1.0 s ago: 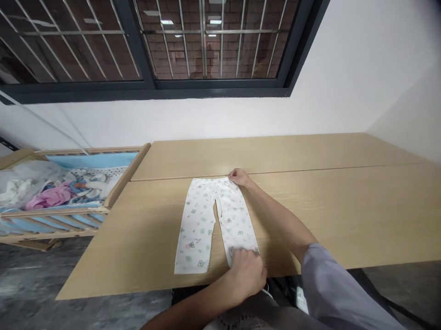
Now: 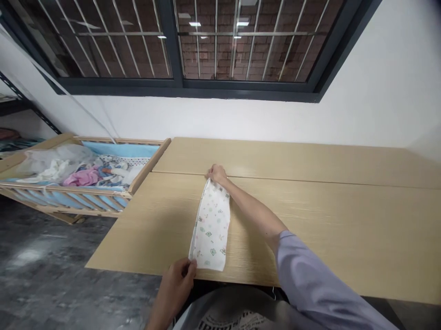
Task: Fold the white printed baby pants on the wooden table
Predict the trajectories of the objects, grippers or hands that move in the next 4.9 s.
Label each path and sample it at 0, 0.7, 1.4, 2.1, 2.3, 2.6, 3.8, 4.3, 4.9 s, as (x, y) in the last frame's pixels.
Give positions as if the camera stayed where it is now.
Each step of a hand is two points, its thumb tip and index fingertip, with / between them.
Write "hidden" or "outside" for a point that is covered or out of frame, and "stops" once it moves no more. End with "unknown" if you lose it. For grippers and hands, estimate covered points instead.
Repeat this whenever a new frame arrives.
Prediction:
white printed baby pants: (211, 225) (212, 216) (211, 224) (212, 223) (215, 229) (216, 210) (215, 197) (214, 203) (215, 199)
left hand: (196, 259)/(191, 280) (213, 279)/(213, 256) (221, 285)/(217, 257) (194, 280)/(204, 273) (193, 279)/(206, 276) (197, 230)/(205, 221) (223, 233)/(213, 222) (221, 234)/(214, 219) (200, 221)/(206, 219)
right hand: (209, 177)/(211, 175) (192, 252)/(180, 233) (211, 188)/(206, 179) (225, 290)/(213, 271) (230, 280)/(218, 276) (230, 226)/(222, 220) (205, 223)/(196, 210) (211, 191)/(206, 181) (226, 220)/(224, 213)

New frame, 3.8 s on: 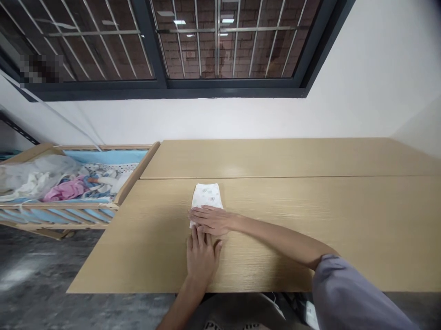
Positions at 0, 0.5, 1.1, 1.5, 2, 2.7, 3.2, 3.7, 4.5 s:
white printed baby pants: (207, 203) (207, 208) (207, 204) (210, 210) (212, 204) (212, 206) (212, 204) (217, 191) (223, 204)
left hand: (217, 240)/(207, 229) (216, 240)/(207, 225) (192, 229)/(199, 226) (197, 229)/(200, 231) (198, 195)/(200, 197) (217, 216)/(209, 199) (210, 222)/(207, 203) (209, 199)/(207, 195) (229, 225)/(221, 212)
right hand: (197, 231)/(187, 218) (203, 196)/(198, 186) (219, 225)/(217, 218) (225, 225)/(223, 225) (223, 192)/(222, 190) (215, 217)/(213, 195) (222, 221)/(217, 199) (227, 186)/(227, 174) (219, 207)/(210, 196)

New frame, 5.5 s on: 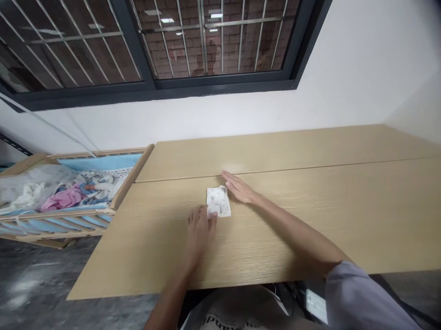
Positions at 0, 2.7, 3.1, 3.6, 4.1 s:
white printed baby pants: (218, 202) (161, 268) (215, 232) (216, 217) (216, 217)
left hand: (213, 214)/(209, 208) (98, 251)/(97, 247) (182, 185)/(181, 188) (200, 181)/(196, 178) (266, 262)/(258, 262)
right hand: (226, 185)/(220, 174) (196, 230)/(194, 223) (233, 177)/(232, 176) stops

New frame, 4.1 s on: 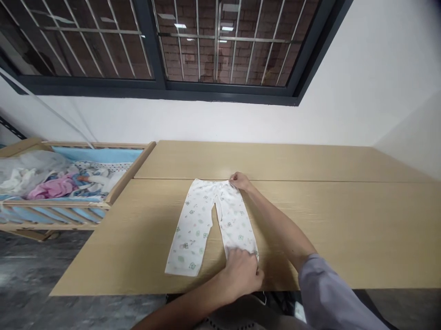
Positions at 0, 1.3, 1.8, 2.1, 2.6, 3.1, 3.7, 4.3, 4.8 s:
white printed baby pants: (213, 221) (192, 228) (193, 231) (193, 229) (194, 229) (199, 224) (200, 208) (199, 208) (199, 212)
left hand: (261, 269)/(253, 269) (182, 270)/(181, 261) (201, 300)/(200, 267) (197, 297)/(199, 268) (180, 293)/(185, 280) (184, 260)/(189, 251) (191, 187)/(190, 187) (210, 244)/(201, 230) (204, 243)/(201, 230)
right hand: (231, 181)/(232, 180) (178, 194)/(179, 185) (189, 223)/(181, 210) (196, 193)/(190, 184) (207, 315)/(193, 286) (218, 251)/(213, 247) (208, 188)/(204, 188) (192, 224)/(183, 213) (194, 204)/(187, 192)

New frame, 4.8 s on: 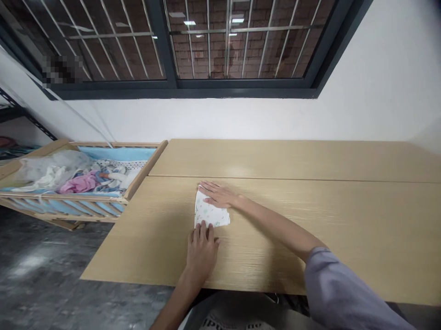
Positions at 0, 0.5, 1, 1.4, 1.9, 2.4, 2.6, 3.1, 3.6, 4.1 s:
white printed baby pants: (211, 209) (211, 206) (222, 210) (221, 203) (221, 197) (222, 201) (223, 202) (222, 196) (218, 208) (218, 205)
left hand: (215, 239)/(213, 226) (199, 228)/(203, 225) (210, 230)/(212, 232) (208, 194)/(209, 196) (229, 207)/(221, 191) (224, 213)/(215, 195) (220, 213)/(216, 196) (210, 201)/(213, 197) (211, 217)/(206, 210) (233, 238)/(224, 224)
right hand: (205, 201)/(198, 189) (226, 226)/(222, 222) (241, 229)/(237, 227) (233, 193)/(231, 193) (224, 209)/(219, 193) (228, 213)/(226, 193) (231, 214)/(230, 192) (233, 200)/(228, 188) (217, 196)/(218, 187) (216, 222)/(203, 210)

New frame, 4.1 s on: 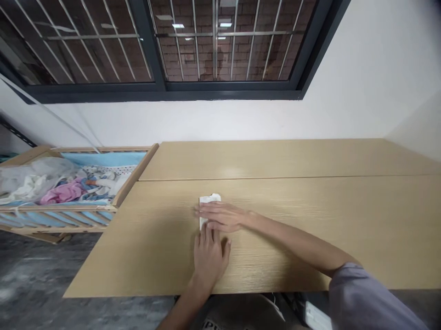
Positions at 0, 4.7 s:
white printed baby pants: (210, 208) (217, 235)
left hand: (226, 241)/(217, 227) (183, 181)/(184, 183)
right hand: (209, 226)/(195, 215) (234, 179)/(231, 179)

